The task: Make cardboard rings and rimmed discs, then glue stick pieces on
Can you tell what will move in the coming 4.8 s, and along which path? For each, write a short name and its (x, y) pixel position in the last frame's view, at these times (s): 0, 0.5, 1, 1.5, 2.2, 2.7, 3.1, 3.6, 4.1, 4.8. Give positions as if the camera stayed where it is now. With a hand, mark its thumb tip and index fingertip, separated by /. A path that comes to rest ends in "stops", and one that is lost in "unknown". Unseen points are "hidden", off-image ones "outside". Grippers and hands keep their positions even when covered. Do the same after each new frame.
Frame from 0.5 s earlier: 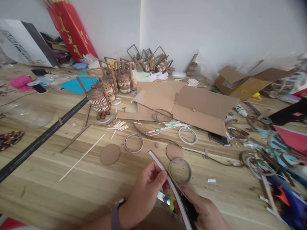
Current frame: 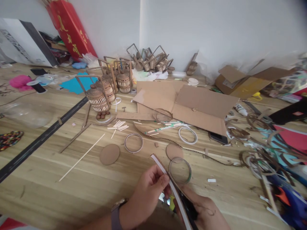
long cardboard strip: (174, 190) (174, 190) (174, 191) (174, 192) (175, 193) (176, 195) (176, 195) (177, 198) (178, 202) (179, 204)
left hand: (171, 174)/(167, 183) (173, 176)/(170, 185) (168, 167)/(164, 177) (168, 171)/(166, 181) (171, 174)/(168, 183) (168, 170)/(167, 181) (168, 172)/(167, 184) (172, 175)/(170, 187) (166, 170)/(164, 183) (168, 172)/(166, 186)
right hand: (177, 210)/(168, 203) (175, 201)/(169, 203) (177, 209)/(174, 210) (176, 207)/(169, 204) (171, 204)/(169, 203) (176, 208)/(166, 199) (172, 203)/(168, 203) (175, 206)/(170, 204) (178, 210)/(175, 207) (176, 206)/(173, 206)

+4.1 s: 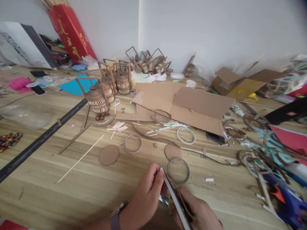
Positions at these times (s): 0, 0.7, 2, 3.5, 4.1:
black scissors: (185, 208) (185, 208) (185, 209) (219, 180) (213, 181)
left hand: (164, 169)/(162, 183) (166, 171)/(164, 185) (167, 176)/(166, 187) (159, 165)/(159, 180) (156, 165)/(157, 179)
right hand: (176, 210)/(174, 206) (175, 206)/(171, 205) (172, 205)/(170, 207) (217, 182)/(214, 170) (158, 169)/(159, 175)

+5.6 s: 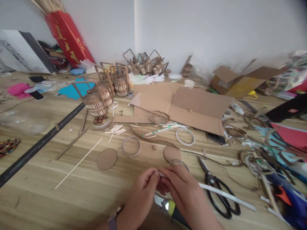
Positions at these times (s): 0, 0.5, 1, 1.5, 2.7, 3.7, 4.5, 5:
long cardboard strip: (207, 187) (214, 180) (190, 164) (190, 161) (184, 160) (183, 161) (180, 156) (180, 156)
left hand: (161, 170)/(163, 181) (163, 176)/(160, 181) (164, 174)/(160, 180) (163, 179)/(162, 185) (163, 180)/(164, 184) (161, 178)/(160, 181) (163, 180)/(162, 182) (164, 181)/(163, 183)
right hand: (166, 177)/(158, 170) (168, 178)/(161, 171) (167, 178)/(165, 178) (166, 177)/(165, 181) (167, 177)/(165, 182) (166, 187)/(158, 181) (167, 180)/(164, 180) (169, 179)/(165, 182)

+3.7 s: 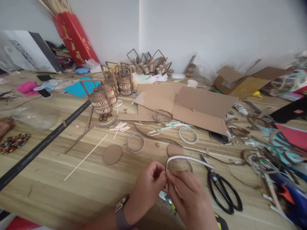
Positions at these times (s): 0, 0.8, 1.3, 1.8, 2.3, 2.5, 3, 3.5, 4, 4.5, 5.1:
long cardboard strip: (187, 158) (184, 153) (184, 153) (184, 153) (182, 154) (182, 153) (182, 153) (182, 154) (182, 157) (189, 157) (190, 157)
white tape backing strip: hidden hidden hidden hidden hidden hidden hidden hidden (186, 162) (209, 152) (271, 165)
left hand: (165, 173)/(165, 177) (168, 175)/(167, 177) (168, 176)/(167, 178) (168, 178)/(168, 181) (169, 178)/(168, 181) (169, 178)/(169, 181) (170, 177)/(168, 179) (172, 177)/(169, 179) (169, 172)/(166, 175) (162, 163)/(161, 168) (152, 156)/(157, 154)
right hand: (170, 181)/(163, 175) (172, 175)/(168, 175) (173, 175)/(169, 177) (172, 175)/(169, 179) (173, 174)/(170, 181) (173, 174)/(170, 180) (173, 173)/(170, 180) (173, 173)/(174, 183) (188, 159)/(186, 164) (224, 153)/(217, 152) (271, 164)/(267, 165)

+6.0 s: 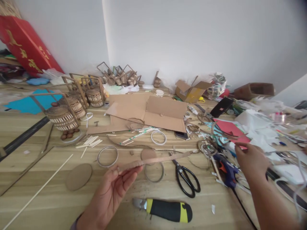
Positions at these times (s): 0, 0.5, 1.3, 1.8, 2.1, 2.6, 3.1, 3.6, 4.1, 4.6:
long cardboard strip: (153, 160) (149, 168) (161, 173) (138, 225) (153, 208) (173, 186) (167, 189) (156, 180) (158, 177) (159, 176)
black scissors: (182, 174) (182, 174) (182, 174) (182, 174) (182, 174) (189, 167) (192, 167) stops
round cardboard disc: (149, 155) (149, 155) (149, 155) (149, 155) (149, 155) (150, 157) (135, 165) (132, 174) (131, 175) (133, 179)
black and yellow utility knife: (166, 210) (166, 210) (166, 210) (166, 208) (175, 203) (187, 196) (182, 186) stops
left hand: (126, 168)/(128, 164) (130, 172)/(135, 169) (140, 194)/(141, 205) unknown
right hand: (238, 141)/(235, 146) (155, 168)/(152, 164) (161, 175)/(161, 180) (152, 228)/outside unknown

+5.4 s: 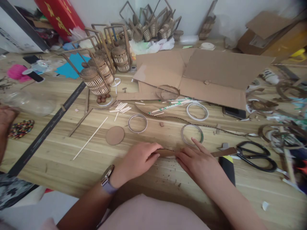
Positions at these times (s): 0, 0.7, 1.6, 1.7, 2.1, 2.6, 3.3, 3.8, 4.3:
long cardboard strip: (197, 155) (198, 160) (197, 160) (198, 160) (198, 161) (199, 162) (180, 170) (204, 138) (214, 148)
round cardboard disc: (164, 152) (164, 153) (161, 153) (161, 153) (161, 152) (162, 152) (169, 148) (157, 133) (159, 137)
left hand: (157, 154)/(162, 152) (158, 155)/(162, 152) (152, 158)/(152, 157) (151, 156)/(152, 157) (151, 155)/(152, 159) (150, 155)/(156, 153) (172, 161)/(170, 150) (161, 139)/(159, 131) (159, 140)/(161, 141)
right hand: (180, 153)/(177, 157) (179, 154)/(179, 158) (170, 155)/(169, 158) (170, 155)/(169, 159) (171, 154)/(170, 159) (172, 154)/(170, 159) (179, 154)/(176, 146) (173, 157)/(172, 154) (183, 150)/(183, 149)

